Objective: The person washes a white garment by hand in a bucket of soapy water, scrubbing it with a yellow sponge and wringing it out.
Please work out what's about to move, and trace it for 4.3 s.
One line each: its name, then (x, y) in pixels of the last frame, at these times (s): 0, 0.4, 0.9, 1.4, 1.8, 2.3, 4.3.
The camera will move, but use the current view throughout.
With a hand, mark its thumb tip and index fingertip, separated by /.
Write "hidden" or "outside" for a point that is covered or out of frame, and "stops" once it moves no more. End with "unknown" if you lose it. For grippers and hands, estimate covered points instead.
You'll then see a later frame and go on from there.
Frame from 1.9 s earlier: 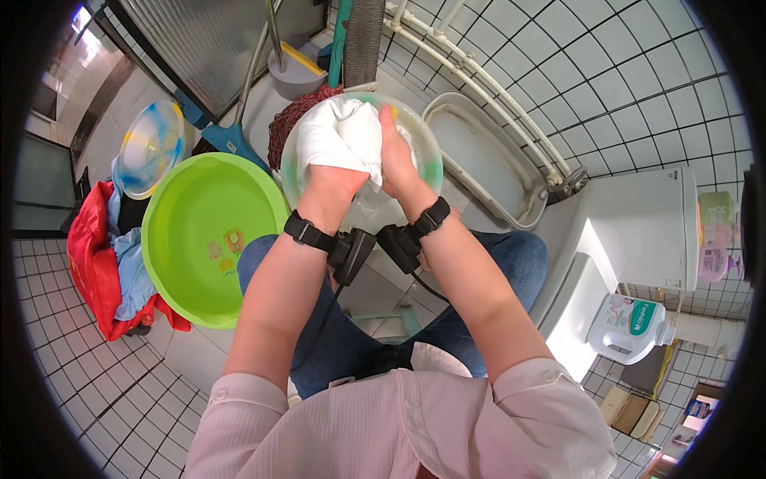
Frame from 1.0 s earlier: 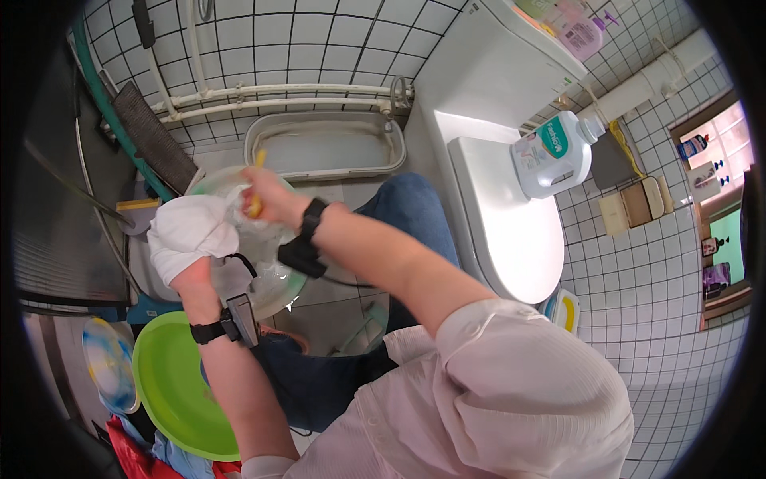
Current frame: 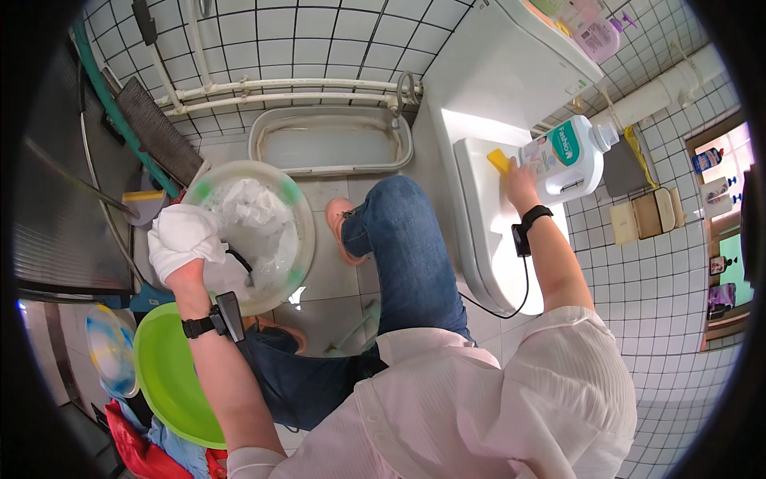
white garment with dark trim: (186, 238) (190, 237) (188, 238) (202, 208) (198, 211) (197, 210) (206, 201)
left hand: (164, 225)/(167, 213) (159, 228)/(167, 214) (162, 216)/(168, 204) (213, 225)/(198, 210) (153, 224)/(170, 198) (179, 216)/(203, 196) (194, 213)/(211, 194)
right hand: (514, 181)/(513, 159) (514, 181)/(514, 152) (277, 149)/(274, 131) (228, 165)/(220, 162) (210, 189)/(207, 173) (193, 205)/(200, 202) (202, 196)/(200, 178)

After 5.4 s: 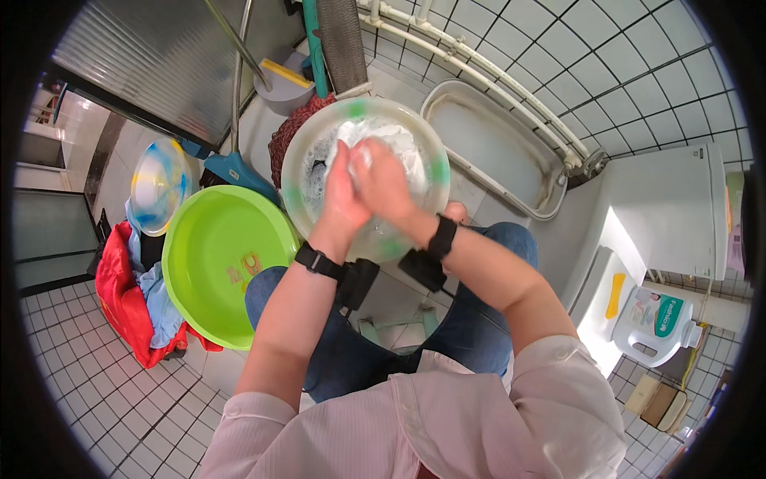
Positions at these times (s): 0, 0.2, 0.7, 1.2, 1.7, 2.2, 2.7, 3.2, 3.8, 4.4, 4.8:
white garment with dark trim: (371, 144) (375, 152) (360, 139) (409, 138) (402, 134) (340, 150) (374, 157) (356, 149) (355, 158) (363, 171) (378, 171)
left hand: (345, 144)/(374, 141) (358, 149)/(385, 145) (328, 130)/(358, 115) (362, 155)/(393, 163) (334, 139)/(362, 128) (337, 154)/(361, 139) (357, 155)/(383, 149) (344, 151)/(369, 139) (335, 143)/(363, 133) (349, 160)/(366, 150) (355, 158)/(372, 153)
right hand: (364, 148)/(367, 144) (378, 131)/(379, 133) (388, 133)/(372, 130) (435, 135)/(407, 124) (465, 106)/(441, 103) (344, 160)/(357, 133) (370, 134)/(375, 125) (364, 155)/(372, 135) (373, 160)/(372, 139) (351, 177)/(357, 149) (388, 139)/(378, 133)

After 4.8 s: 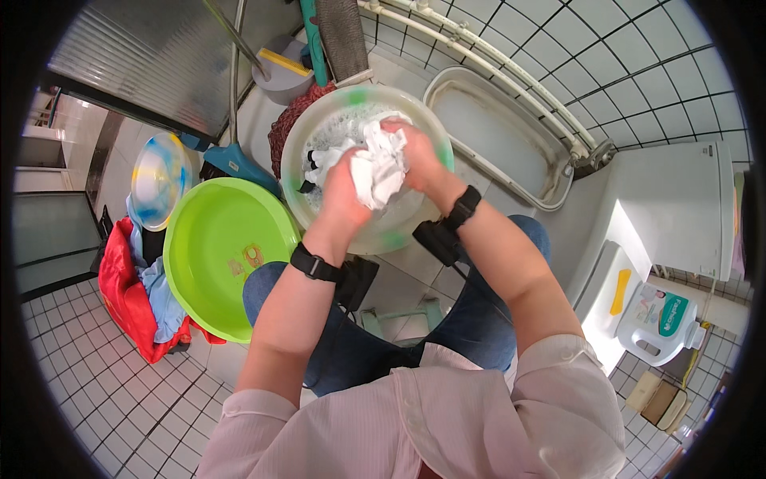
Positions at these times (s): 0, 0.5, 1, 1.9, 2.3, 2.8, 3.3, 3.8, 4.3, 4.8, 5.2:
white garment with dark trim: (377, 162) (364, 155) (375, 150) (364, 151) (364, 157) (362, 120) (364, 140) (378, 144) (391, 126) (363, 170) (346, 158)
left hand: (352, 148)/(370, 142) (352, 147)/(376, 134) (355, 144)/(379, 134) (353, 148)/(378, 140) (332, 133)/(356, 118) (315, 118)/(349, 102) (349, 151)/(371, 142) (366, 162)/(377, 146) (312, 130)/(327, 122) (309, 130)/(311, 133) (334, 130)/(352, 116)
right hand: (387, 128)/(377, 121) (371, 146)/(373, 131) (367, 142)/(377, 131) (364, 167)/(369, 151) (383, 128)/(372, 121) (384, 148)/(391, 118) (362, 156)/(377, 133) (396, 120)/(402, 114) (473, 113)/(469, 111) (408, 186)/(388, 153) (368, 150)/(371, 127)

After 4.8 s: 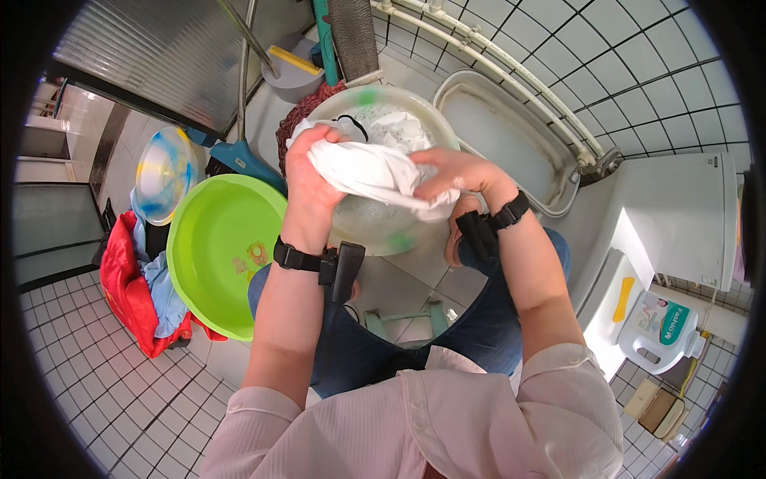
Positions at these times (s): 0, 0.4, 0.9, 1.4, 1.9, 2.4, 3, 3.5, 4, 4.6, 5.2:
white garment with dark trim: (373, 171) (357, 159) (369, 152) (362, 153) (368, 154) (350, 149) (387, 147) (393, 149) (363, 155) (387, 159) (359, 156)
left hand: (320, 129)/(322, 132) (345, 130)/(363, 116) (368, 155)/(377, 143) (348, 141)/(370, 131) (325, 132)/(347, 116) (337, 140)/(352, 128) (366, 142)/(392, 136) (360, 146)/(378, 137) (359, 153)/(380, 145) (353, 152)/(371, 143) (353, 152)/(372, 144)
right hand: (419, 189)/(399, 155) (380, 151)/(383, 129) (372, 133)/(373, 118) (367, 144)/(372, 132) (397, 124)/(371, 130) (366, 172)/(373, 158) (395, 137)/(401, 128) (409, 119)/(402, 116) (360, 153)/(366, 132) (410, 117)/(389, 121) (362, 156)/(357, 139)

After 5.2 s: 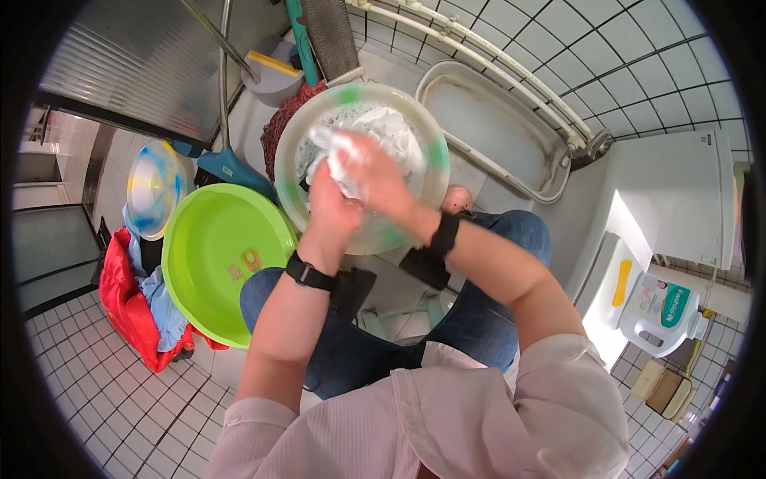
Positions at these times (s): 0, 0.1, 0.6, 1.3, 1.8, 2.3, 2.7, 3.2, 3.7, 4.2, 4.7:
white garment with dark trim: (342, 157) (338, 153) (352, 157) (383, 152) (370, 156) (389, 152) (401, 171) (427, 132) (374, 148) (371, 141) (358, 131)
left hand: (336, 153)/(355, 144) (334, 153)/(351, 144) (340, 156)/(355, 146) (349, 148)/(372, 138) (354, 151)/(377, 140) (370, 150)/(383, 146) (327, 138)/(354, 133) (334, 139)/(354, 126) (363, 145)/(382, 137) (378, 164)/(376, 139) (333, 126)/(360, 121)
right hand: (345, 156)/(339, 140) (343, 166)/(340, 141) (368, 144)/(361, 130) (403, 98)/(387, 105) (365, 135)/(372, 127) (404, 104)/(396, 107) (428, 166)/(409, 148) (504, 97)/(481, 89) (375, 129)/(375, 118) (396, 156)/(389, 150) (390, 144)/(390, 117)

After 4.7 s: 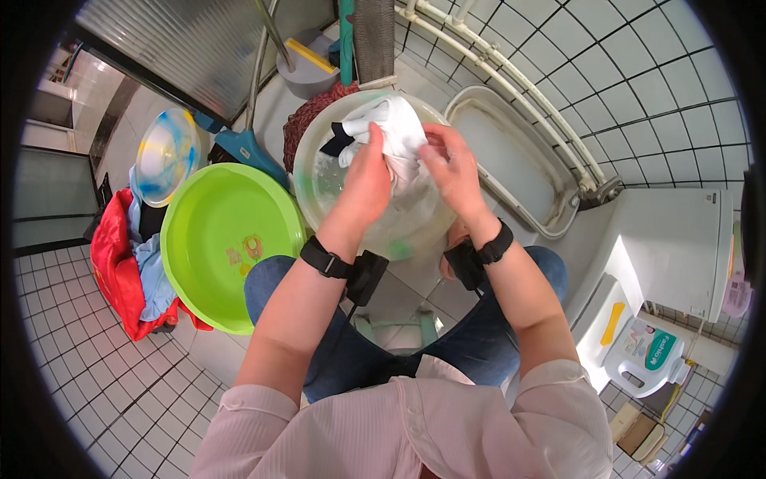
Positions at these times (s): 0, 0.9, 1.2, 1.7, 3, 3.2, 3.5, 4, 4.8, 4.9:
white garment with dark trim: (390, 138) (408, 154) (393, 154) (424, 157) (364, 147) (373, 159) (375, 169) (384, 176) (367, 144) (364, 147)
left hand: (370, 128)/(393, 128) (322, 127)/(342, 112) (309, 126)/(324, 104) (350, 143)/(362, 137) (386, 147)/(380, 123) (371, 139)/(371, 123) (373, 145)/(385, 148) (381, 142)/(417, 137) (352, 119)/(381, 105) (347, 123)/(371, 107)
right hand: (418, 156)/(423, 130) (487, 123)/(470, 118) (467, 130)/(458, 125) (493, 104)/(451, 102) (431, 129)/(423, 108) (427, 124)/(417, 115) (378, 143)/(386, 154) (405, 136)/(400, 127) (386, 187)/(394, 173) (381, 202)/(385, 190)

